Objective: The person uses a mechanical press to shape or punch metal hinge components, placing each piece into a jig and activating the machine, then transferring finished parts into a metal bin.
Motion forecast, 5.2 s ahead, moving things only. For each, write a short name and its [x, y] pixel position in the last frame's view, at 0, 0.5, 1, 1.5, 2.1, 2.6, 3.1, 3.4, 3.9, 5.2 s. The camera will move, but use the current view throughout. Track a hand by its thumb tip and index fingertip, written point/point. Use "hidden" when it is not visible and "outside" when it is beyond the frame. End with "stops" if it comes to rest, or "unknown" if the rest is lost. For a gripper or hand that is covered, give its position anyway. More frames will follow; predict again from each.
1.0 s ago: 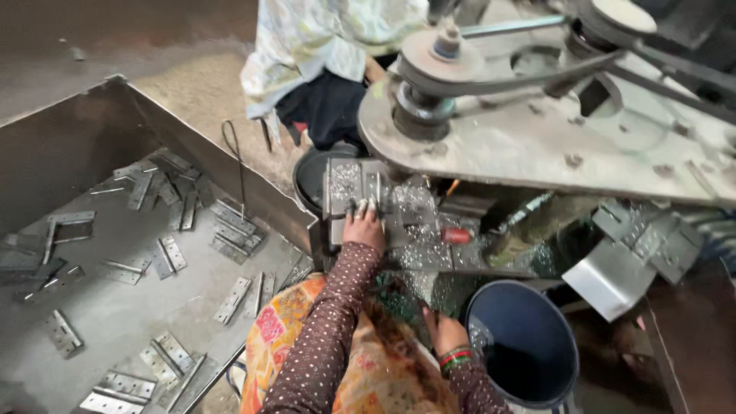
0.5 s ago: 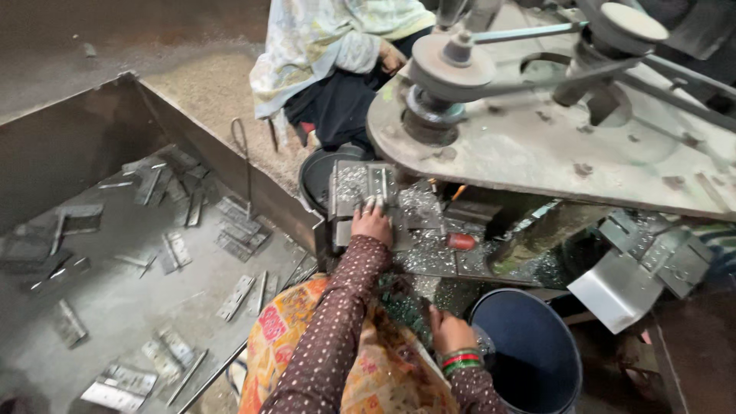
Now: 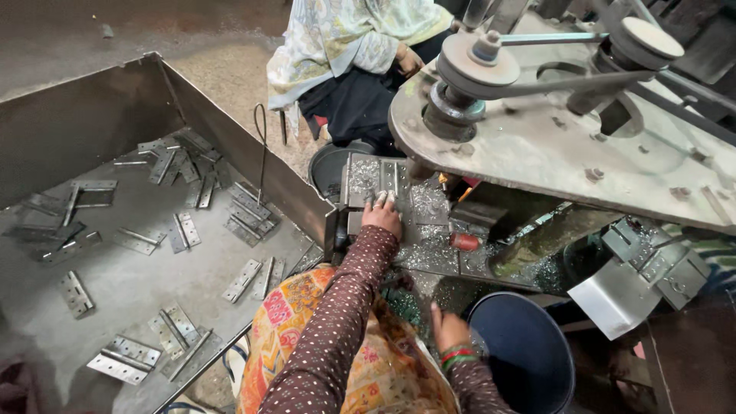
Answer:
steel hinge with holes: [391, 179] [389, 180] [389, 180] [389, 180] [389, 180] [389, 180] [389, 180] [389, 163] [388, 162] hidden
steel hinge with holes: [241, 281] [241, 281] [233, 271] [243, 275] [387, 222] [386, 211] [384, 204] [386, 197] [384, 194] [385, 175]
dark metal machine lever: [432, 310] [426, 300] [431, 299] [427, 299] [424, 297] [425, 292] [425, 303] [428, 302] [424, 294] [423, 315]
left hand: [400, 217]/[395, 214] [285, 253]/[279, 236] [238, 286]/[232, 272] [249, 281]/[239, 274] [392, 243]/[386, 218] [399, 238]/[389, 225] [397, 229]/[390, 220] [397, 224]/[390, 220] [392, 225]/[389, 218] [390, 213]/[388, 206]

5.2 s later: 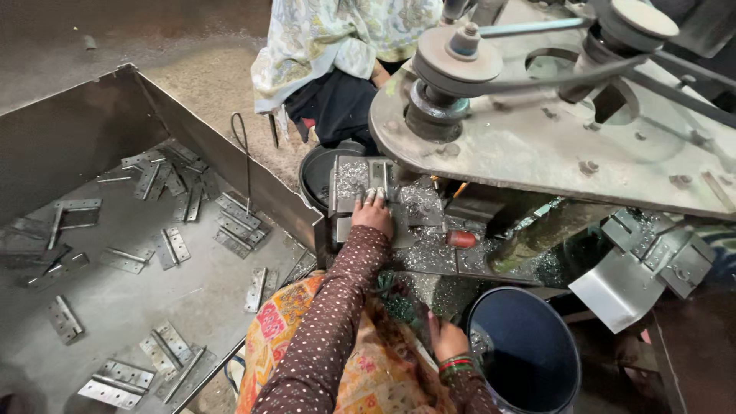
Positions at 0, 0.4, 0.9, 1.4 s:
steel hinge with holes: [381, 178] [385, 199] [397, 242] [369, 210]
dark metal machine lever: [428, 319] [429, 298] stops
left hand: [388, 217]/[387, 210] [391, 236]/[387, 230] [399, 239]/[390, 233] [370, 231]/[359, 206]
right hand: [431, 312]/[440, 335] [434, 296]/[445, 318] stops

